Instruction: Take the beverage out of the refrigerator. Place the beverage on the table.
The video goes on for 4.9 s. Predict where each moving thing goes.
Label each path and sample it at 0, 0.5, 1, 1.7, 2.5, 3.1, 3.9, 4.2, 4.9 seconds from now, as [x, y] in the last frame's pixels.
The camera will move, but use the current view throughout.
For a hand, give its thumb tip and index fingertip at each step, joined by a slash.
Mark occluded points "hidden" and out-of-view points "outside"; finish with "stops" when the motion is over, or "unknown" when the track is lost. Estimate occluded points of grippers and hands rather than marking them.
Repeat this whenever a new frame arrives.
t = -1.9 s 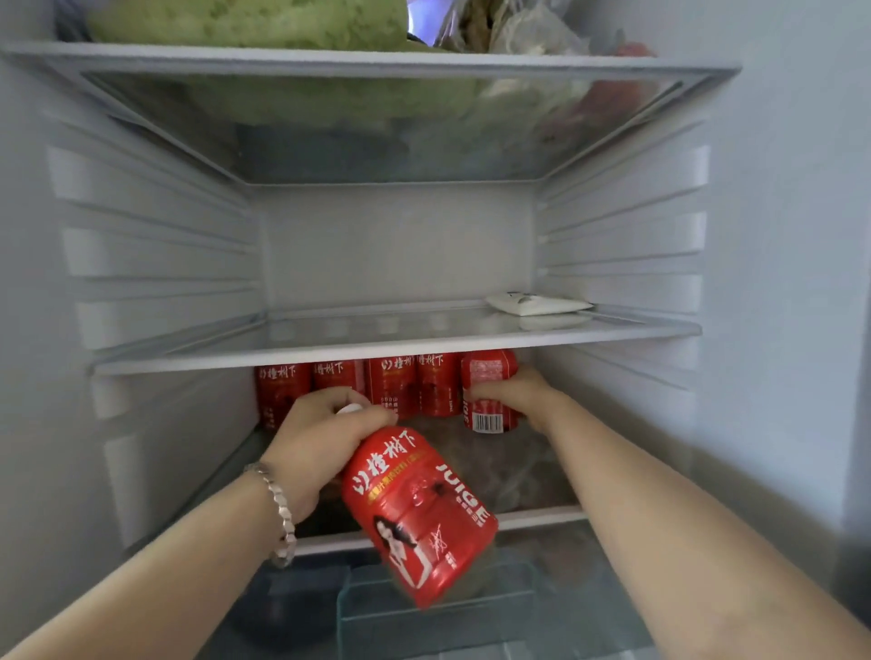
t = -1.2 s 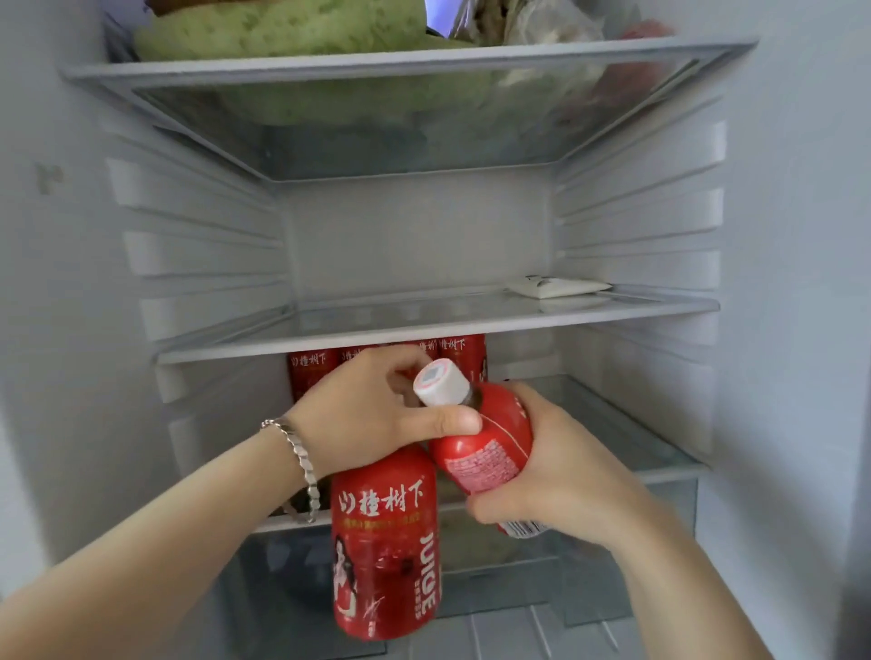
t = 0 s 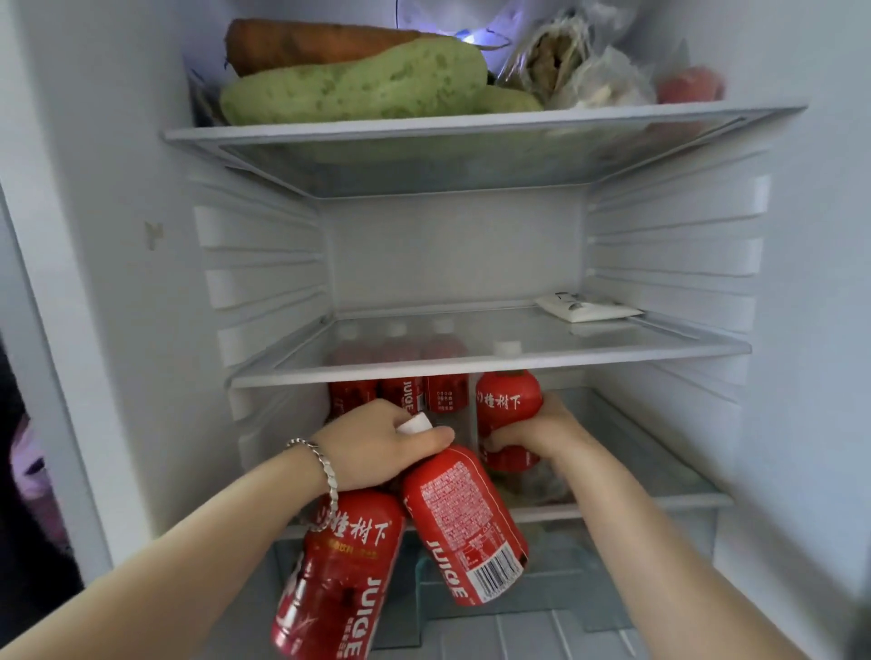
red juice bottle: [343, 565] [336, 574] [326, 595] hidden hidden hidden hidden hidden hidden
red juice bottle: [461, 517] [457, 521] [451, 537] hidden hidden hidden hidden hidden hidden
red juice bottle: [509, 412] [533, 454] [532, 503] hidden hidden hidden hidden hidden hidden
left hand: [457, 425]/[424, 460] [472, 439]/[419, 465] [473, 452]/[414, 468] unknown
right hand: [482, 449]/[499, 413] [498, 392]/[518, 382] [475, 421]/[506, 417] unknown

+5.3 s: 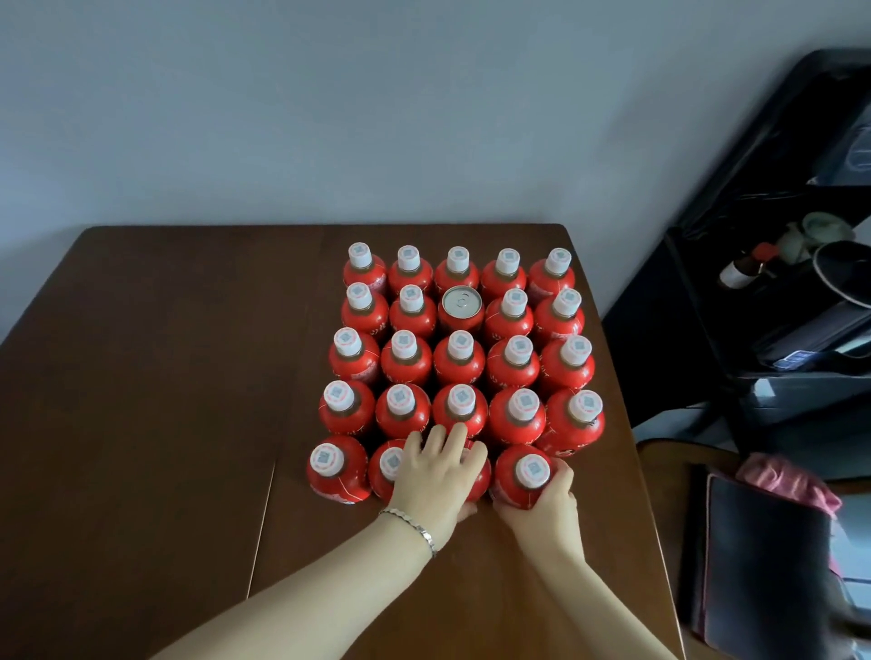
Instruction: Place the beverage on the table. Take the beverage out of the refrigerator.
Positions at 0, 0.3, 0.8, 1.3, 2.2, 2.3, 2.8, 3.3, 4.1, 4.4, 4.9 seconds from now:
red juice bottle: [475, 475] [479, 481] [511, 630] [511, 630] hidden hidden hidden hidden hidden hidden hidden
red juice bottle: [524, 476] [520, 476] [522, 500] [522, 500] hidden hidden hidden hidden hidden hidden hidden
left hand: [469, 552]/[467, 480] [432, 527]/[469, 485] [520, 523]/[520, 528] outside unknown
right hand: [487, 496]/[543, 454] [484, 495]/[541, 461] [556, 593]/[568, 529] outside unknown

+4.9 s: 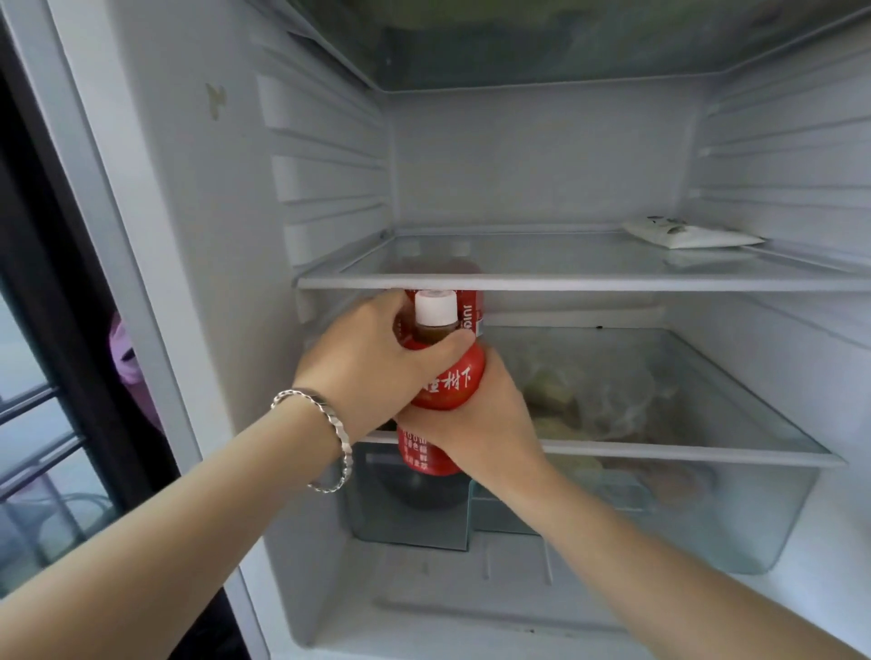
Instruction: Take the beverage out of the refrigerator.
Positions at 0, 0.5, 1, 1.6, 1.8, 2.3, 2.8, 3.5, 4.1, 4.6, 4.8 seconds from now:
red juice bottle: [438, 385] [367, 442] [372, 441] [383, 473] [354, 495] [264, 597] [274, 566] [276, 558] [281, 564] stops
red juice bottle: [464, 299] [464, 299] [455, 301] [454, 364] [455, 388] [412, 498] [392, 464] [394, 460] [405, 470] stops
red juice bottle: [415, 276] [415, 276] [415, 276] [415, 276] [415, 276] [415, 276] [410, 296] [398, 314] [506, 382] [524, 393] [536, 406]
left hand: [477, 330]/[437, 322] [408, 343]/[369, 366] [402, 345]/[365, 361] [437, 391]/[385, 408] [452, 407]/[365, 422] [422, 396]/[358, 420] [414, 376]/[346, 400] [417, 376]/[349, 396] [425, 385]/[357, 407] [425, 396]/[369, 405] [425, 397]/[370, 405]
right hand: [378, 411]/[438, 338] [455, 330]/[465, 341] [422, 326]/[467, 305] [409, 382]/[464, 327] [404, 428]/[456, 349] [364, 414]/[356, 403] [384, 328]/[432, 312] [372, 356]/[394, 327] [475, 373]/[495, 320] [497, 321]/[511, 343] [518, 335]/[545, 350]

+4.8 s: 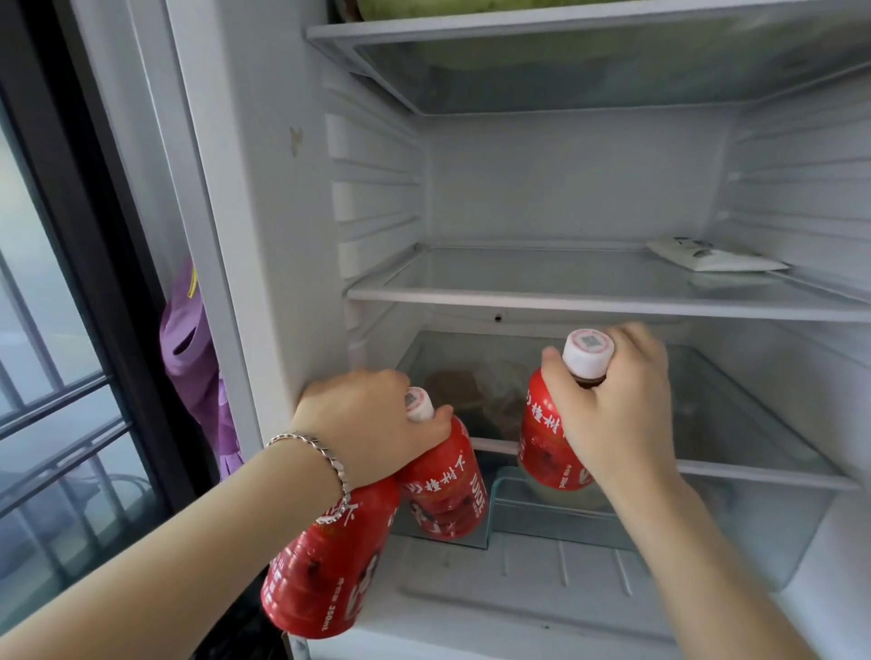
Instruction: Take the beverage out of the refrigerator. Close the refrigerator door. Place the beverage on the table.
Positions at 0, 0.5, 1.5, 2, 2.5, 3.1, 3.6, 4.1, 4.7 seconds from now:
red juice bottle: [329, 547] outside hidden hidden hidden hidden hidden hidden hidden
red juice bottle: [440, 471] [401, 567] hidden hidden hidden hidden hidden hidden outside
red juice bottle: [563, 416] [515, 585] hidden hidden hidden hidden hidden hidden outside
refrigerator door: hidden hidden hidden hidden hidden hidden hidden [508, 389] [216, 401]
left hand: [459, 403]/[407, 408] [412, 511]/[325, 532] unknown
right hand: [548, 350]/[573, 365] [448, 492]/[484, 499] unknown

